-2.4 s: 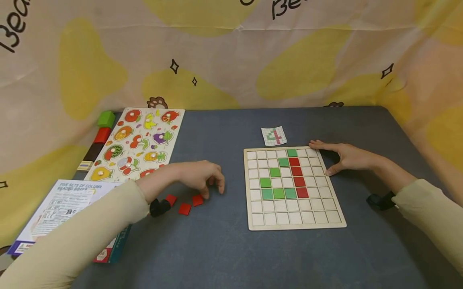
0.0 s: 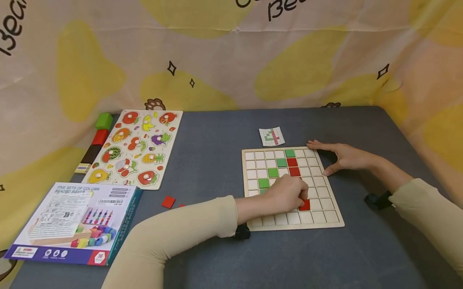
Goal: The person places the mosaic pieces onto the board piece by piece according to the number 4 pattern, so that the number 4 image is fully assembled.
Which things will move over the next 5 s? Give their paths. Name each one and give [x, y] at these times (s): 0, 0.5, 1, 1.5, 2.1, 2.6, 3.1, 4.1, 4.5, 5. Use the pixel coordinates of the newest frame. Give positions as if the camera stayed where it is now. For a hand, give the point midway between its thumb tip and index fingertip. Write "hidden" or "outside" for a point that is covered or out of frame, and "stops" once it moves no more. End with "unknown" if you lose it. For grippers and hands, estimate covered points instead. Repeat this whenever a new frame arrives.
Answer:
red square mosaic tile: [183, 210] [183, 210] [183, 210] [183, 210] [186, 211] [189, 212] [211, 193] [306, 214] stops
left hand: [301, 202] [290, 194] [217, 191] [182, 209] [184, 209] [186, 215] [210, 197] [303, 214] [301, 218] [242, 180]

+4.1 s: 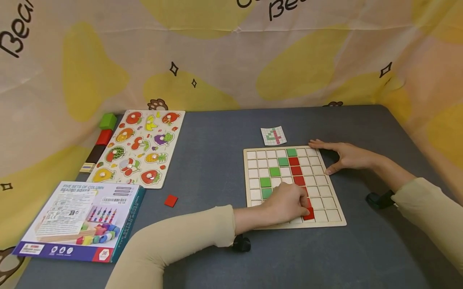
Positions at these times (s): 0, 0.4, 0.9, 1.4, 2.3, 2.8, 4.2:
red square mosaic tile: [171, 201] [171, 201] [171, 201] [171, 201] [186, 191] [235, 183] [315, 191]
left hand: [305, 213] [302, 216] [243, 179] [179, 196] [184, 192] [233, 182] [311, 190]

